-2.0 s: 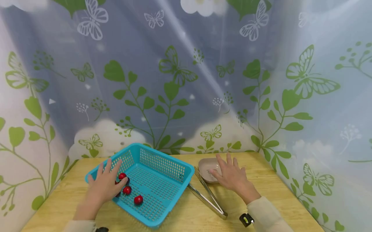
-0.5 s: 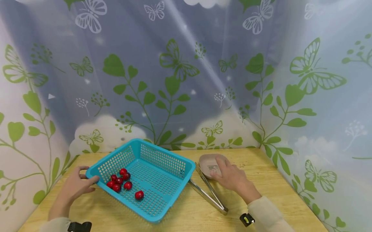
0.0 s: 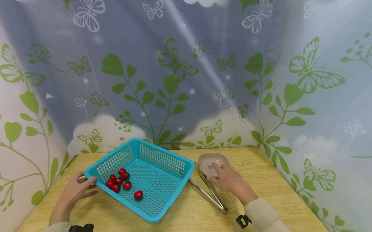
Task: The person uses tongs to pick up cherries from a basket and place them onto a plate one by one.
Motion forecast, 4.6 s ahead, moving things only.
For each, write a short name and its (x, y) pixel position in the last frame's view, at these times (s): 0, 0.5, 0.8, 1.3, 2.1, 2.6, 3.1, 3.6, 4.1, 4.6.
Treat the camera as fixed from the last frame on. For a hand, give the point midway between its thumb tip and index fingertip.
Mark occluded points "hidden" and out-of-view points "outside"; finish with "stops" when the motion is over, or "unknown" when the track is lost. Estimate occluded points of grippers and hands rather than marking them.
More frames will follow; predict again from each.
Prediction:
metal tongs: (208, 191) (208, 191) (208, 191) (208, 190) (209, 184) (211, 181) (214, 179) (219, 176) (224, 170) (221, 162)
right hand: (209, 167) (208, 170) (206, 180) (202, 186) (206, 184) (215, 180) (217, 180) (221, 178) (228, 173) (222, 163)

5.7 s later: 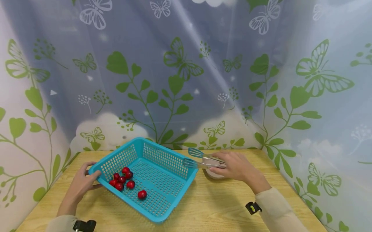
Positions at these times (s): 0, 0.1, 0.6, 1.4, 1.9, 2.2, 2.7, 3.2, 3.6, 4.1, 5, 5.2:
metal tongs: (212, 162) (211, 162) (209, 163) (200, 159) (194, 160) (189, 158) (182, 157) (173, 156) (167, 162) (163, 167) (160, 172) (159, 172)
right hand: (209, 160) (209, 160) (205, 160) (193, 157) (187, 158) (184, 157) (177, 155) (169, 155) (164, 161) (161, 166) (157, 173) (157, 174)

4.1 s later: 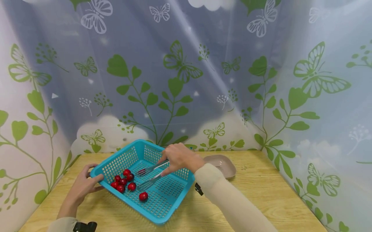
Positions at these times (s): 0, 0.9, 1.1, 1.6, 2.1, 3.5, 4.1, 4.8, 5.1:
metal tongs: (163, 168) (160, 173) (159, 174) (157, 174) (161, 167) (196, 162) (201, 162) (211, 161) (217, 158)
red cherry: (144, 197) (144, 197) (144, 197) (143, 194) (141, 181) (169, 166) (174, 165) (183, 162) (189, 160)
right hand: (161, 168) (158, 175) (157, 176) (156, 177) (159, 168) (191, 160) (195, 160) (204, 159) (210, 158)

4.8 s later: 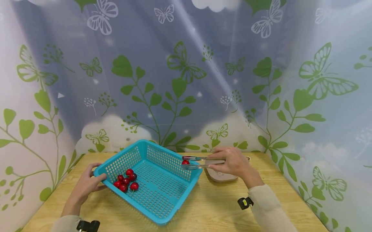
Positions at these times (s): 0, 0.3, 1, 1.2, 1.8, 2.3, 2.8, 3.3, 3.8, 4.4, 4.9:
metal tongs: (214, 162) (220, 160) (231, 156) (233, 156) (236, 157) (237, 160) (237, 160) (235, 161) (235, 163) (234, 155) (224, 152)
red cherry: (185, 163) (191, 160) (203, 155) (205, 154) (210, 156) (213, 159) (216, 162) (215, 164) stops
right hand: (207, 160) (212, 159) (223, 156) (224, 155) (228, 156) (229, 159) (230, 159) (228, 160) (228, 161) (226, 154) (216, 150)

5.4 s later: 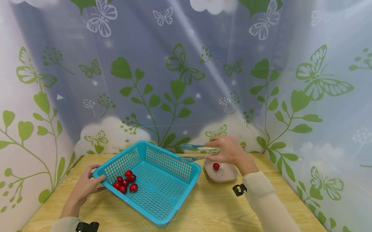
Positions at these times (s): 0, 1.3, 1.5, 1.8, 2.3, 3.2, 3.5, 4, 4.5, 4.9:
metal tongs: (210, 153) (184, 156) (179, 157) (175, 159) (170, 161) (159, 164) (154, 166) (150, 169) (147, 173) (149, 173)
right hand: (203, 150) (180, 155) (176, 156) (172, 158) (167, 159) (157, 163) (153, 164) (150, 168) (148, 171) (149, 172)

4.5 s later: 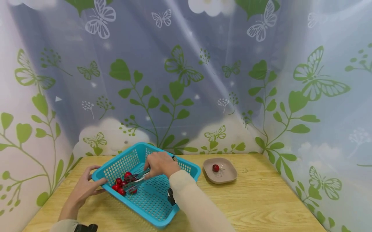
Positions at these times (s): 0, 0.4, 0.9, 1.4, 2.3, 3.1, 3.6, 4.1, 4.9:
metal tongs: (146, 174) (148, 174) (148, 174) (145, 170) (152, 164) (167, 163) (176, 163) (186, 165) (195, 169)
red cherry: (133, 189) (133, 189) (133, 187) (128, 180) (132, 173) (146, 170) (154, 168) (162, 169) (169, 172)
right hand: (147, 173) (148, 173) (148, 173) (145, 169) (153, 163) (165, 162) (175, 162) (182, 163) (190, 167)

